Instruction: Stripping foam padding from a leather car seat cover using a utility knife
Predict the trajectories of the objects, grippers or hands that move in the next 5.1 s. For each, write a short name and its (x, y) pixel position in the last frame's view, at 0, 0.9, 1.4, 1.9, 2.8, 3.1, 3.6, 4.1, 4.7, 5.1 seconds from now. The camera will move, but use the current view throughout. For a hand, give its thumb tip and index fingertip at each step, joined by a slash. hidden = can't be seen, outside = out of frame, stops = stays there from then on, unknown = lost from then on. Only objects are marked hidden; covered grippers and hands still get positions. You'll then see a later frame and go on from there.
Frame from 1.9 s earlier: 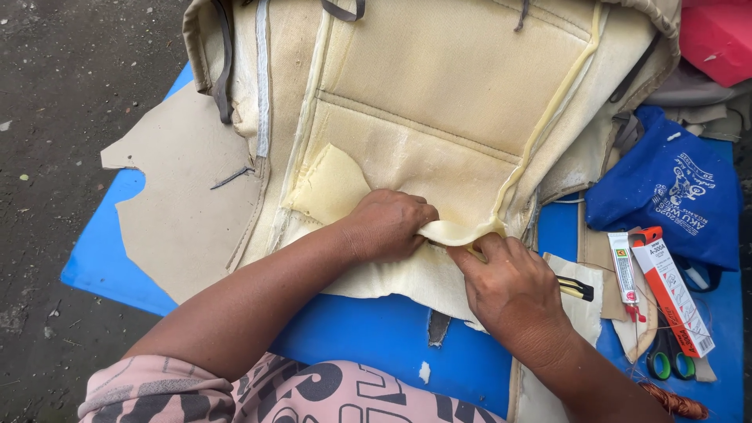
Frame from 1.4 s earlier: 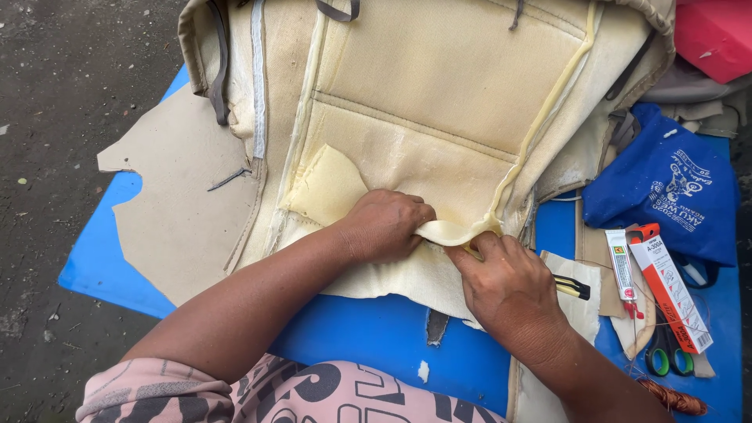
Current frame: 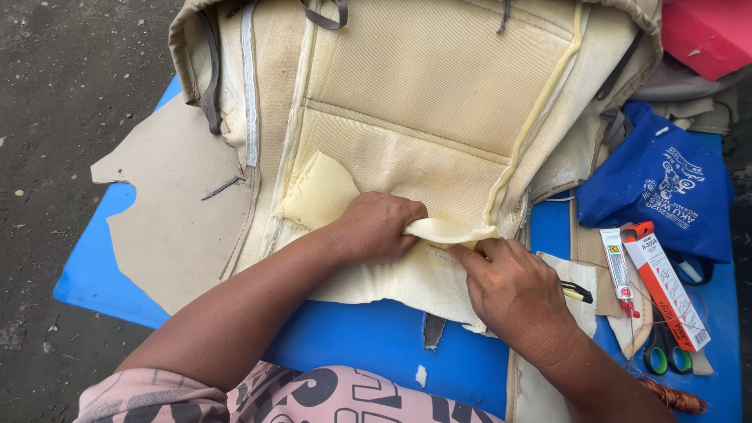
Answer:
yellow and black utility knife: (511, 269) (498, 267) (495, 252) (493, 249) (493, 252) (480, 258) (493, 264) (498, 258) (477, 257) (478, 270)
pale yellow foam padding: (399, 222) (397, 222) (398, 223) (397, 222) (390, 218) (391, 220) (408, 219) (409, 204) stops
beige leather car seat cover: (409, 132) (409, 132) (409, 132) (409, 132) (407, 132) (404, 132) (415, 127) (418, 107) stops
left hand: (413, 232)/(414, 229) (410, 234)/(416, 224) (409, 234)/(415, 223) (410, 233)/(417, 220) (405, 239)/(397, 231) (401, 239)/(398, 230) (423, 222)/(423, 222) (415, 224)/(416, 209) (417, 219)/(411, 211) (419, 222)/(409, 209)
right hand: (479, 270)/(452, 246) (467, 267)/(446, 257) (457, 257)/(441, 250) (459, 256)/(442, 252) (469, 246)/(458, 238) (442, 257)/(430, 255) (448, 263)/(433, 262) (459, 258)/(445, 255) (437, 258)/(429, 257) (443, 280)/(437, 282)

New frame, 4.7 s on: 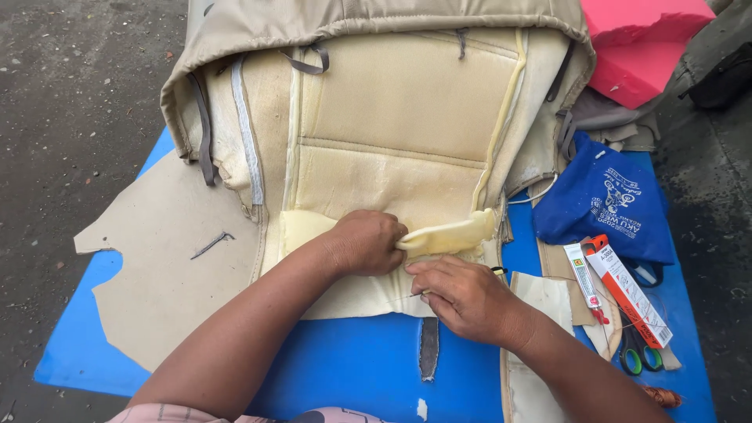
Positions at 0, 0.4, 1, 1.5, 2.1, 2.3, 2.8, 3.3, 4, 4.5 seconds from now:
yellow and black utility knife: (458, 284) (461, 296) (459, 303) (458, 303) (469, 270) (464, 270) (462, 270) (472, 272) (464, 270) (462, 268)
right hand: (422, 289)/(414, 290) (430, 309)/(425, 312) (435, 316)/(431, 325) (436, 319)/(428, 328) (436, 263)/(422, 262) (429, 266)/(416, 264) (426, 265)/(414, 263) (431, 265)/(422, 260) (433, 265)/(420, 262) (430, 264)/(414, 262)

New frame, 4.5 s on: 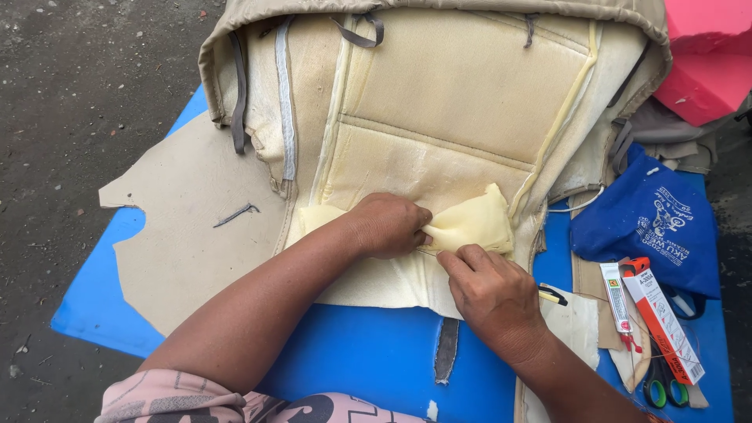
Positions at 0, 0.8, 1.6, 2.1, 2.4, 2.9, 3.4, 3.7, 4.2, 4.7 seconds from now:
yellow and black utility knife: (493, 274) (501, 285) (538, 234) (548, 230) (544, 231) (530, 245) (519, 265) (538, 255) (550, 266) (492, 295)
pale yellow foam padding: (414, 226) (411, 228) (423, 215) (437, 202) (431, 202) (405, 222) (426, 225) (435, 223) (435, 216) (428, 213)
left hand: (425, 237)/(419, 229) (411, 244)/(413, 227) (384, 225)/(392, 206) (423, 214)/(414, 199) (417, 209)/(407, 199) (451, 263)/(451, 187) (441, 240)/(437, 231) (446, 238)/(442, 230) (449, 227)/(440, 226) (452, 225)/(435, 220)
right hand: (458, 265)/(443, 260) (469, 277)/(448, 271) (507, 226)/(517, 217) (511, 221)/(522, 210) (507, 221)/(519, 210) (494, 232)/(503, 223) (485, 243)/(490, 234) (499, 245)/(531, 224) (523, 258)/(544, 222) (454, 291)/(445, 287)

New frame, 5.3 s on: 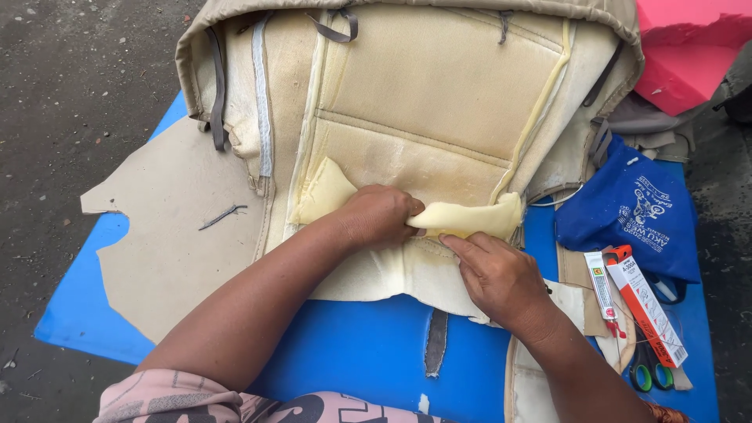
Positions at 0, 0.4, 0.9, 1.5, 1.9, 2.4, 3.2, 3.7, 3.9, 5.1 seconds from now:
yellow and black utility knife: (488, 264) (488, 258) (506, 260) (496, 256) (486, 254) (495, 256) (481, 262) (478, 260) stops
right hand: (463, 258)/(442, 246) (456, 252)/(440, 246) (468, 250)/(453, 246) (461, 249)/(445, 241) (449, 247)/(434, 243) (461, 249)/(449, 243) (455, 254)/(436, 247) (445, 254)/(424, 245) (442, 253)/(424, 244) (438, 250)/(424, 244)

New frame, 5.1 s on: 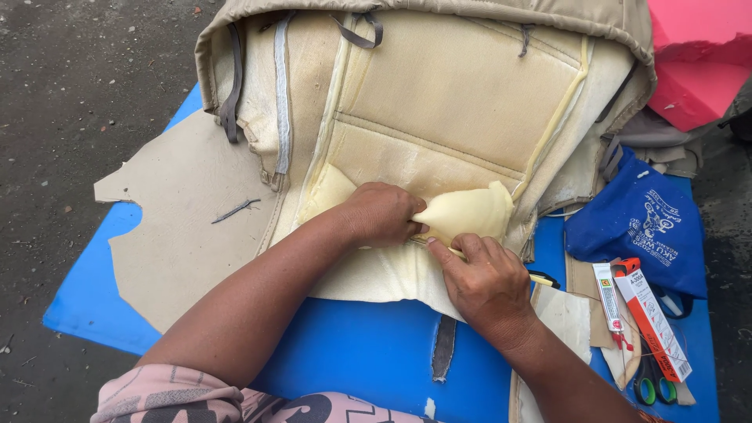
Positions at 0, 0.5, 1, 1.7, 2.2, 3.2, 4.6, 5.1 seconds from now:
yellow and black utility knife: (485, 262) (480, 259) (482, 261) (470, 266) (473, 274) (479, 265) (473, 280) (470, 277)
left hand: (423, 227)/(417, 224) (421, 227)/(416, 227) (421, 226)/(417, 224) (389, 224)/(388, 213) (403, 231)/(404, 221) (404, 224)/(406, 216) (398, 226)/(397, 216) (399, 242)/(394, 219)
right hand: (448, 253)/(435, 246) (441, 251)/(428, 243) (443, 252)/(431, 245) (448, 261)/(426, 258) (455, 270)/(435, 266) (444, 257)/(430, 248) (419, 274)/(417, 258) (421, 281)/(418, 254)

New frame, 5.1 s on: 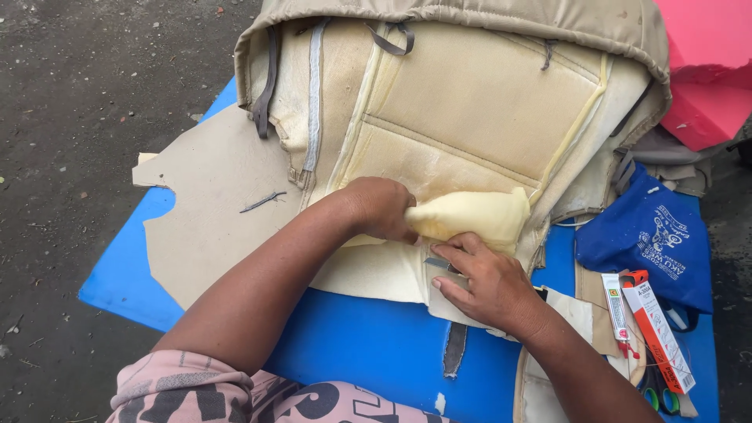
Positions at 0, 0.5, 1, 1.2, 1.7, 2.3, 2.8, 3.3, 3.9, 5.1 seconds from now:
yellow and black utility knife: (484, 277) (483, 251) (489, 241) (484, 243) (484, 256) (493, 268) (490, 265) (502, 288) (487, 286) (499, 265)
pale yellow foam padding: (416, 216) (417, 215) (417, 213) (416, 211) (418, 208) (440, 232) stops
beige leather car seat cover: (449, 150) (448, 150) (449, 150) (449, 150) (449, 150) (458, 159) stops
left hand: (417, 240)/(411, 219) (414, 225)/(401, 214) (416, 224)/(401, 213) (417, 222)/(401, 212) (415, 221)/(413, 214) (405, 251)/(403, 237) (426, 244)/(421, 238) (424, 241)/(418, 236) (425, 245)/(422, 240) (421, 240)/(421, 236)
right hand: (436, 279)/(435, 253) (439, 241)/(437, 242) (439, 237)/(438, 239) (434, 234)/(436, 238) (454, 241)/(446, 229) (464, 290)/(473, 250) (466, 288)/(474, 246) (452, 289)/(430, 284) (448, 283)/(436, 281) (457, 256)/(449, 255)

